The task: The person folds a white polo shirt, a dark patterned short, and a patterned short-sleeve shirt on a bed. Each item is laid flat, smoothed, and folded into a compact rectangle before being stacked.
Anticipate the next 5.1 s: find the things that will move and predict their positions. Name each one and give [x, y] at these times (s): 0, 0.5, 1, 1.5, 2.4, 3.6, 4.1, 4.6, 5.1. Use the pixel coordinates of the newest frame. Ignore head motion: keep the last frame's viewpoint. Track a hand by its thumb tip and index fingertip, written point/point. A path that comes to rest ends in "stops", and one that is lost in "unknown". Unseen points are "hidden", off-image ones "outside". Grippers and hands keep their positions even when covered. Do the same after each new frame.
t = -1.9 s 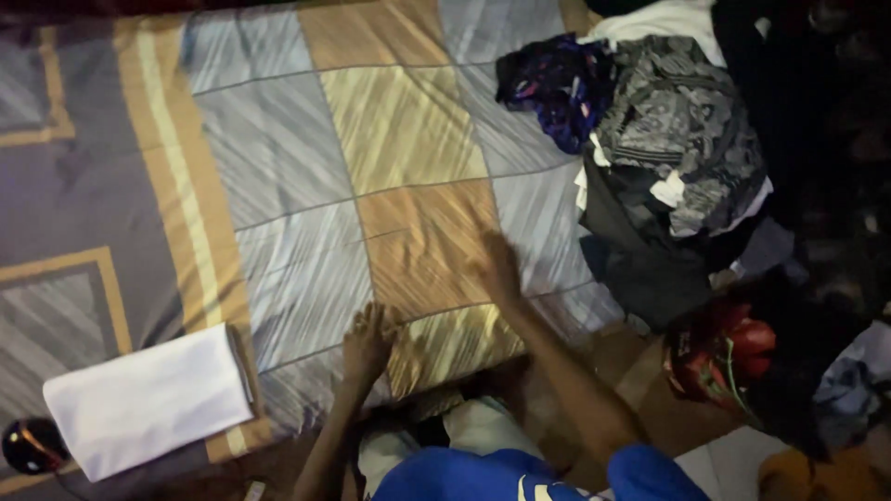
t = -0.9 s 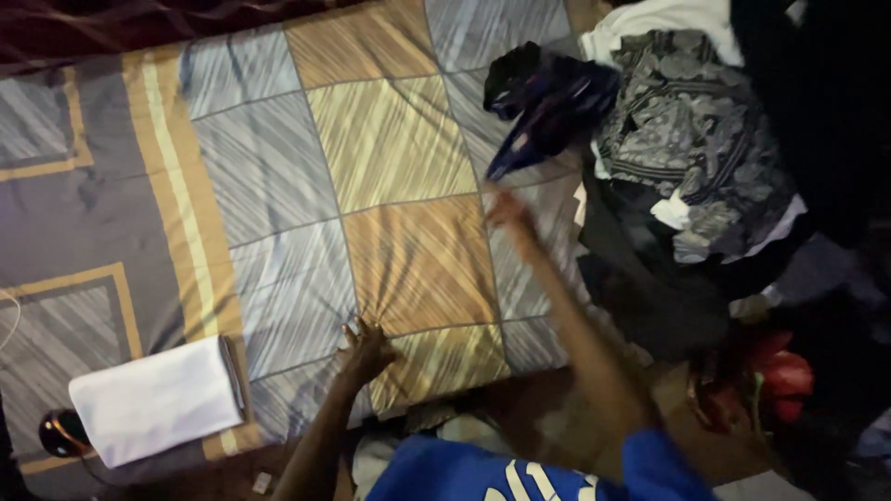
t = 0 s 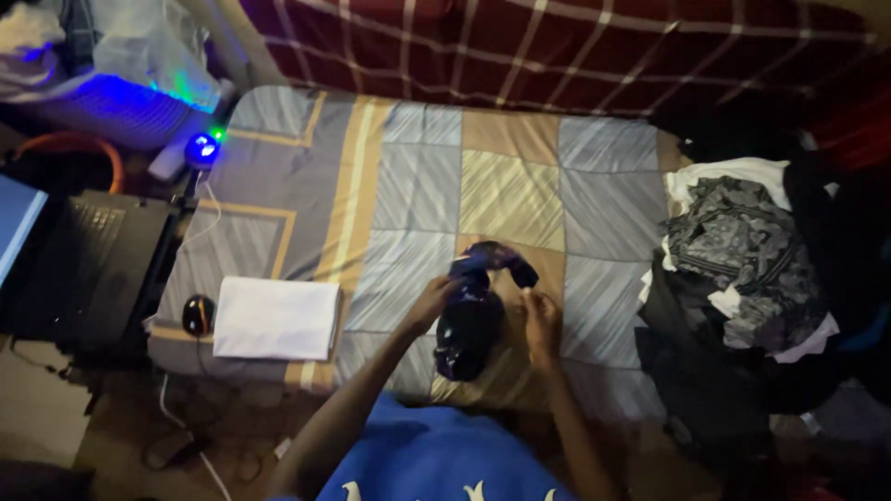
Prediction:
dark shorts with colorful print: [473, 309] [473, 332] [462, 286] [454, 312] [465, 273] [486, 278] [467, 298] [455, 307] [459, 224]
left hand: [463, 284]/[468, 289] [477, 284]/[475, 279] [489, 321]/[491, 278] [457, 295]/[468, 261] [393, 242]/[391, 240] [410, 280]/[380, 283] [380, 252]/[374, 258] [406, 258]/[401, 246] [392, 239]/[399, 242]
right hand: [526, 291]/[520, 295] [475, 308]/[486, 305] [495, 296]/[492, 278] [475, 311]/[484, 282] [585, 263]/[577, 244] [560, 266]/[547, 242] [549, 282]/[537, 263] [542, 277]/[538, 251] [549, 258]/[541, 245]

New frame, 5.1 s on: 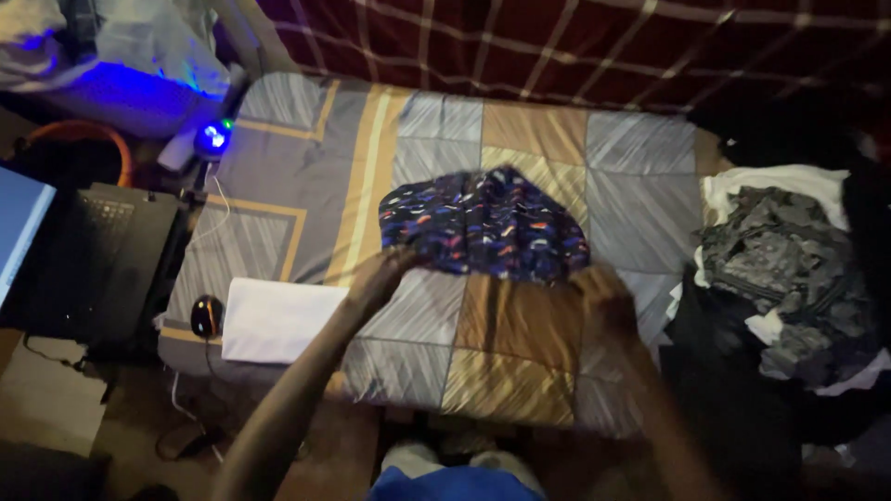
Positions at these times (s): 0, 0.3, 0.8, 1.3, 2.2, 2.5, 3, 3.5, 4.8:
dark shorts with colorful print: [486, 227] [486, 259] [491, 276] [487, 273] [529, 286] [527, 284] [528, 285] [513, 346] [516, 318]
left hand: [412, 250]/[420, 252] [411, 313]/[417, 309] [424, 329]/[412, 328] [427, 325]/[417, 318] [531, 358]/[539, 341] [493, 358]/[506, 337] [496, 344]/[499, 338] [478, 399]/[488, 389] [496, 298]/[477, 285]
right hand: [586, 279]/[578, 263] [540, 347]/[535, 330] [453, 313]/[462, 305] [411, 265]/[413, 263] [569, 308]/[579, 309] [525, 341]/[539, 332] [522, 358]/[534, 337] [511, 427]/[509, 411] [539, 314]/[557, 314]

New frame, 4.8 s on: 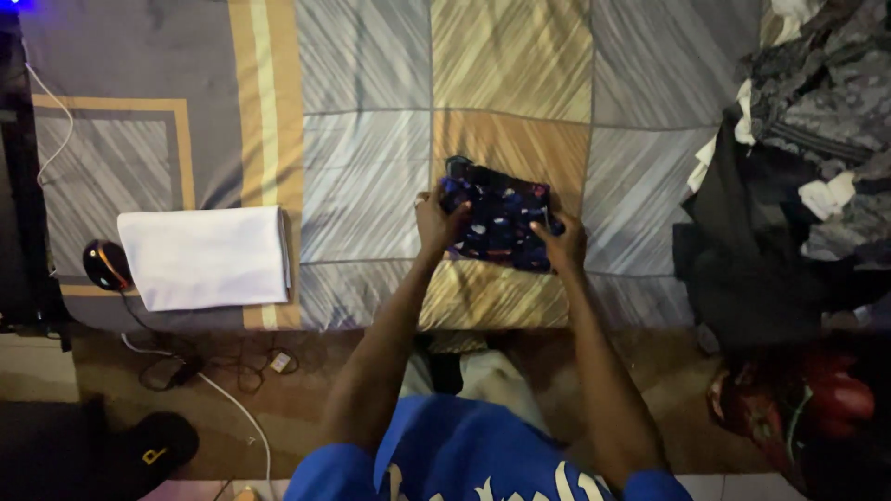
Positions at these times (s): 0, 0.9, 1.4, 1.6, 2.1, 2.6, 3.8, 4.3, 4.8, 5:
dark shorts with colorful print: [500, 218] [208, 233] [182, 226] [191, 227] [216, 248] stops
black-and-white paisley short-sleeve shirt: [824, 125] [824, 125] [824, 125] [824, 125] [824, 125] [824, 125] outside [692, 484] outside outside
left hand: [472, 202]/[448, 186] [132, 237]/[102, 231] [139, 221]/[109, 201] [138, 220]/[110, 199] [182, 239]/[161, 223] [426, 284]/[437, 268] [392, 308]/[386, 293] [433, 305]/[386, 250] [323, 242]/[321, 236] [336, 255]/[332, 243]
right hand: [526, 216]/[548, 210] [240, 243]/[255, 224] [166, 269]/[152, 221] [171, 270]/[163, 219] [259, 273]/[246, 232] [547, 220]/[556, 198] outside [707, 314]/[791, 299] outside [828, 458]/[806, 430]

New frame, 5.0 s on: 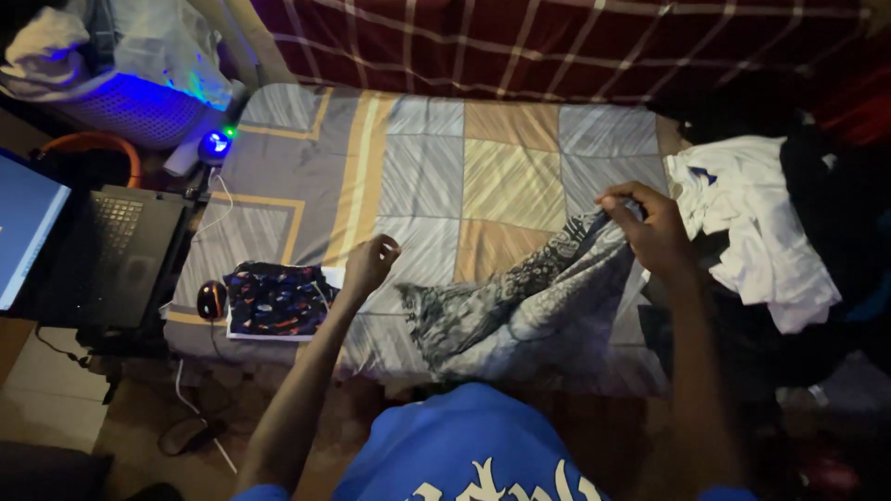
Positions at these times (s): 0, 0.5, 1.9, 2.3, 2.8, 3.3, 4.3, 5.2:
black-and-white paisley short-sleeve shirt: [518, 303] [544, 280] [518, 239] [505, 248] [476, 256] [488, 279] [487, 242] [575, 230]
left hand: [399, 253]/[396, 249] [442, 314]/[439, 316] [500, 166]/[512, 137] [460, 178]/[472, 154] [435, 199]/[440, 180] [440, 224]/[438, 234] [473, 176]/[465, 150] [502, 314]/[489, 276]
right hand: [605, 199]/[601, 198] [662, 196]/[665, 189] [535, 221]/[554, 164] [539, 199]/[525, 199] [491, 219]/[481, 204] [533, 208]/[524, 210] [531, 251]/[511, 216] [685, 145]/[667, 131]

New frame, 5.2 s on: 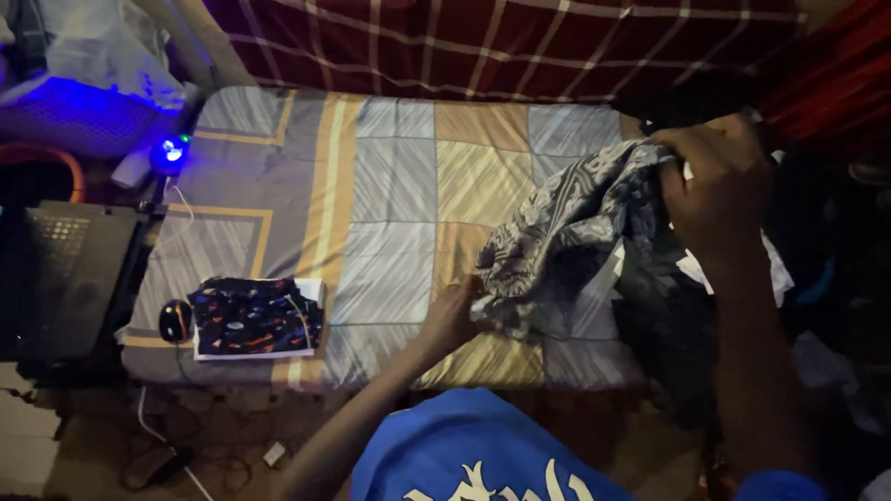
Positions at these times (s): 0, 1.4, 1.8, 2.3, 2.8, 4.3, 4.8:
black-and-white paisley short-sleeve shirt: [564, 237] [532, 254] [507, 353] [476, 239] [464, 227] [468, 239] [463, 246]
left hand: [495, 323]/[480, 286] [303, 217]/[310, 225] [263, 292]/[273, 290] [321, 134]/[329, 133] [388, 321]/[384, 311] [345, 352]/[347, 362] [365, 367]/[352, 360]
right hand: [673, 156]/[654, 142] [781, 237]/[764, 228] [737, 313]/[727, 273] [615, 113]/[624, 122] [543, 273]/[546, 278] [615, 343]/[625, 336] [601, 339]/[609, 336]

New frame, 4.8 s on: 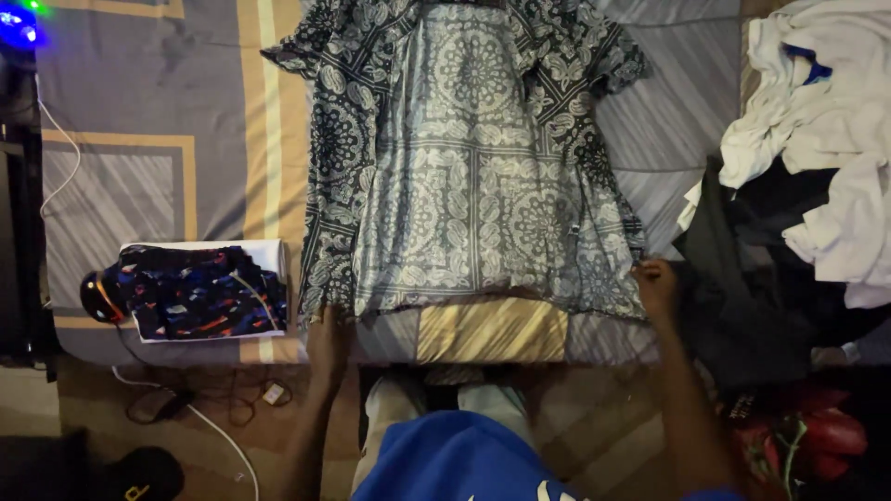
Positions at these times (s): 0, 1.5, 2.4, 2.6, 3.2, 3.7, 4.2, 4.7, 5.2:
black-and-white paisley short-sleeve shirt: [469, 156] [481, 133] [485, 148] [482, 146] [496, 147] [472, 132] [473, 151] [471, 159] [479, 160]
left hand: [354, 320]/[339, 313] [337, 141]/[334, 143] [325, 121]/[324, 125] [322, 121]/[321, 124] [320, 124]/[319, 126] [322, 129]/[321, 133] [403, 279]/[397, 272] [379, 315]/[379, 307] [374, 326]/[373, 318]
right hand: [633, 266]/[643, 263] [424, 113]/[433, 112] outside outside outside [464, 150]/[476, 159] [472, 261]/[481, 259] [487, 293]/[495, 288] [486, 304]/[488, 309]

